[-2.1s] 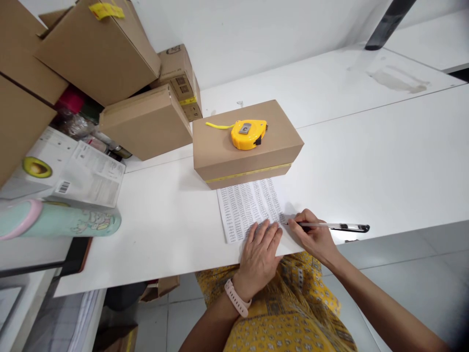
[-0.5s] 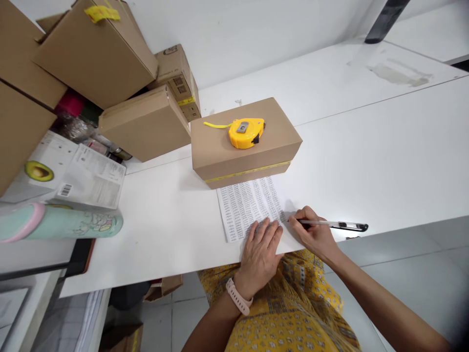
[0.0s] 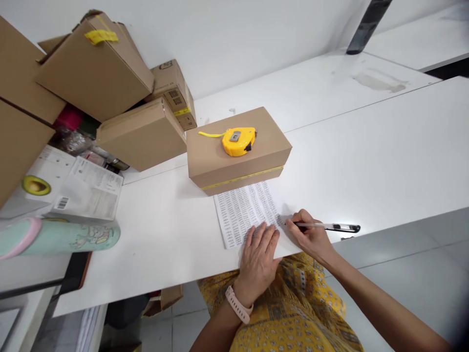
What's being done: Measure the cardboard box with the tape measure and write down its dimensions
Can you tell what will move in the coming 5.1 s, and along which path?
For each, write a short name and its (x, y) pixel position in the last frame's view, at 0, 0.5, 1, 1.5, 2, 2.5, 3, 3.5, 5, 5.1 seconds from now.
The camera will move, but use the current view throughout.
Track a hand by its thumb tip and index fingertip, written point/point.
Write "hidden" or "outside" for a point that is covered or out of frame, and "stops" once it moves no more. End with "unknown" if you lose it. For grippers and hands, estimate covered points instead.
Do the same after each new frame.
yellow tape measure: (239, 141) (239, 141) (239, 141) (239, 141) (239, 141) (239, 141) (239, 141) (239, 141) (160, 137) (152, 146)
black and clear pen: (322, 226) (321, 226) (321, 223) (322, 225) (323, 224) (322, 224) (322, 224) (313, 207) (304, 207) (304, 207)
right hand: (286, 220)/(295, 229) (286, 219)/(295, 228) (286, 220)/(295, 229) (287, 219)/(295, 228) (288, 219)/(296, 228) (287, 219)/(296, 228) (287, 219)/(296, 228) (309, 196)/(300, 190) (295, 93)/(304, 106) (288, 106)/(300, 115)

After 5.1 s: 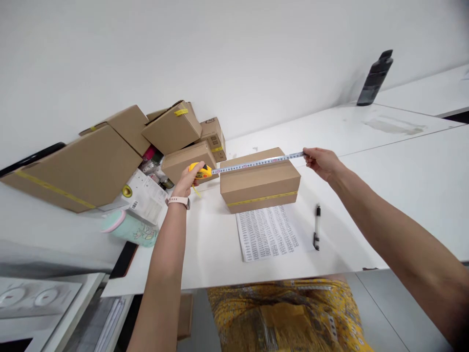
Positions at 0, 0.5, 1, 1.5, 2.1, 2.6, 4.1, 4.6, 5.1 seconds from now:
yellow tape measure: (201, 170) (205, 178) (207, 178) (208, 178) (271, 203) (272, 208) (224, 224) (217, 187) (242, 193)
cardboard box with yellow tape stripe: (259, 181) (259, 181) (259, 181) (259, 181) (259, 181) (259, 181) (255, 181) (251, 161) (248, 160)
left hand: (205, 162)/(202, 169) (209, 168)/(206, 177) (210, 168)/(208, 177) (214, 173)/(211, 174) (265, 185)/(275, 196) (266, 188)/(274, 199) (218, 213)/(218, 211) (214, 175)/(220, 177) unknown
right hand: (297, 148)/(307, 154) (283, 161)/(290, 164) (280, 162)/(288, 167) (284, 151)/(293, 157) (264, 144)/(261, 149) (255, 153)/(251, 153) (296, 175)/(285, 179) (276, 155)/(279, 152) (270, 146)/(270, 138)

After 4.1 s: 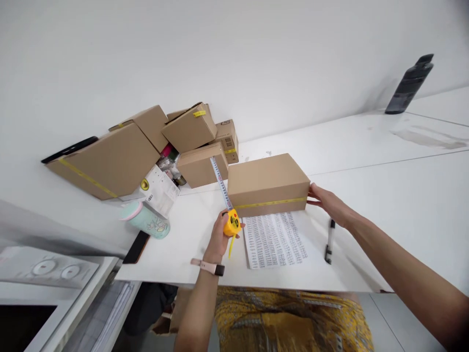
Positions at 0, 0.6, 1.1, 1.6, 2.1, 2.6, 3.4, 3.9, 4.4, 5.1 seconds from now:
yellow tape measure: (232, 224) (228, 187) (252, 194) (276, 201) (270, 197) (232, 178) (246, 214) (299, 205) (306, 215) (302, 220)
cardboard box with yellow tape stripe: (267, 185) (265, 165) (262, 163) (261, 163) (259, 162) (260, 161) (268, 180) stops
left hand: (229, 213)/(228, 210) (229, 176)/(233, 178) unknown
right hand: (311, 182)/(299, 186) (291, 160)/(295, 157) (286, 151)/(286, 142) (289, 152)/(287, 145) (272, 139)/(269, 137) (286, 147)/(283, 151) (316, 154)/(311, 148) (271, 151)/(265, 150) (266, 156)/(266, 155) (268, 148)/(270, 147)

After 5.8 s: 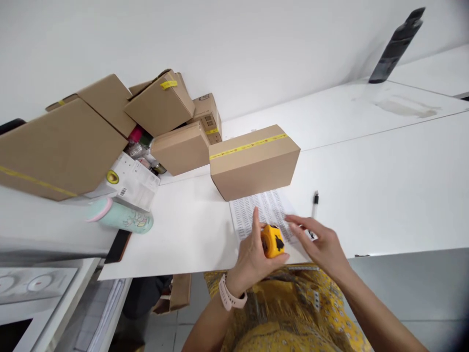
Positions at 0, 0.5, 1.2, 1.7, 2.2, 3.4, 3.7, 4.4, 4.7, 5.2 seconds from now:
yellow tape measure: (273, 241) (243, 213) (239, 214) stops
black and clear pen: (314, 213) (318, 213) (314, 234) (330, 242) (338, 240) (329, 238) stops
left hand: (283, 254)/(252, 207) (247, 218)/(248, 202) (297, 263)/(294, 243) stops
right hand: (294, 223)/(289, 218) (318, 208)/(313, 202) (298, 222)/(293, 218) (294, 232)/(301, 235) (296, 232)/(306, 240) stops

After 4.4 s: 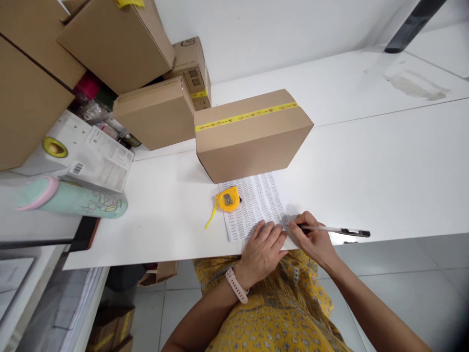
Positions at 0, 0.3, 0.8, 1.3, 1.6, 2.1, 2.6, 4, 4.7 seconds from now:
black and clear pen: (328, 229) (328, 229) (328, 229) (332, 226) (330, 227) (330, 226) (331, 226) (334, 225) (349, 232)
right hand: (290, 222)/(297, 230) (289, 222)/(298, 230) (289, 222)/(298, 230) (291, 220)/(300, 228) (291, 220)/(299, 228) (291, 221)/(299, 228) (292, 221)/(300, 228) (292, 218)/(302, 227) (305, 210)/(305, 212)

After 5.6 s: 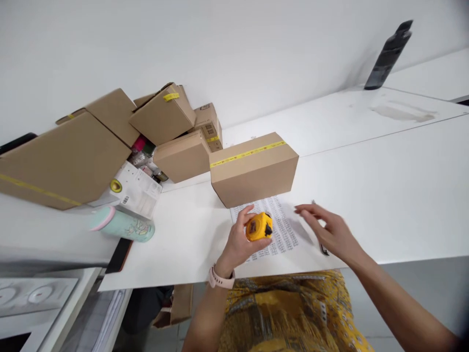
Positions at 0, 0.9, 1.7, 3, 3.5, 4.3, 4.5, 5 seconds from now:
yellow tape measure: (259, 228) (219, 215) (214, 227) (180, 208) (181, 209) (180, 212) (181, 212) (186, 218)
cardboard box with yellow tape stripe: (254, 170) (252, 168) (257, 175) (253, 205) stops
left hand: (269, 240)/(253, 208) (227, 224)/(215, 197) (218, 237)/(222, 211) (185, 203)/(194, 203) (186, 204)/(196, 205) (184, 206)/(195, 207) (186, 206)/(196, 207) (193, 223)/(198, 214)
right hand: (304, 214)/(295, 211) (306, 180)/(302, 188) (320, 190)/(314, 193) (289, 174)/(295, 184) (281, 176)/(287, 182) (281, 177)/(288, 185) (280, 178)/(290, 188) (277, 180)/(286, 180)

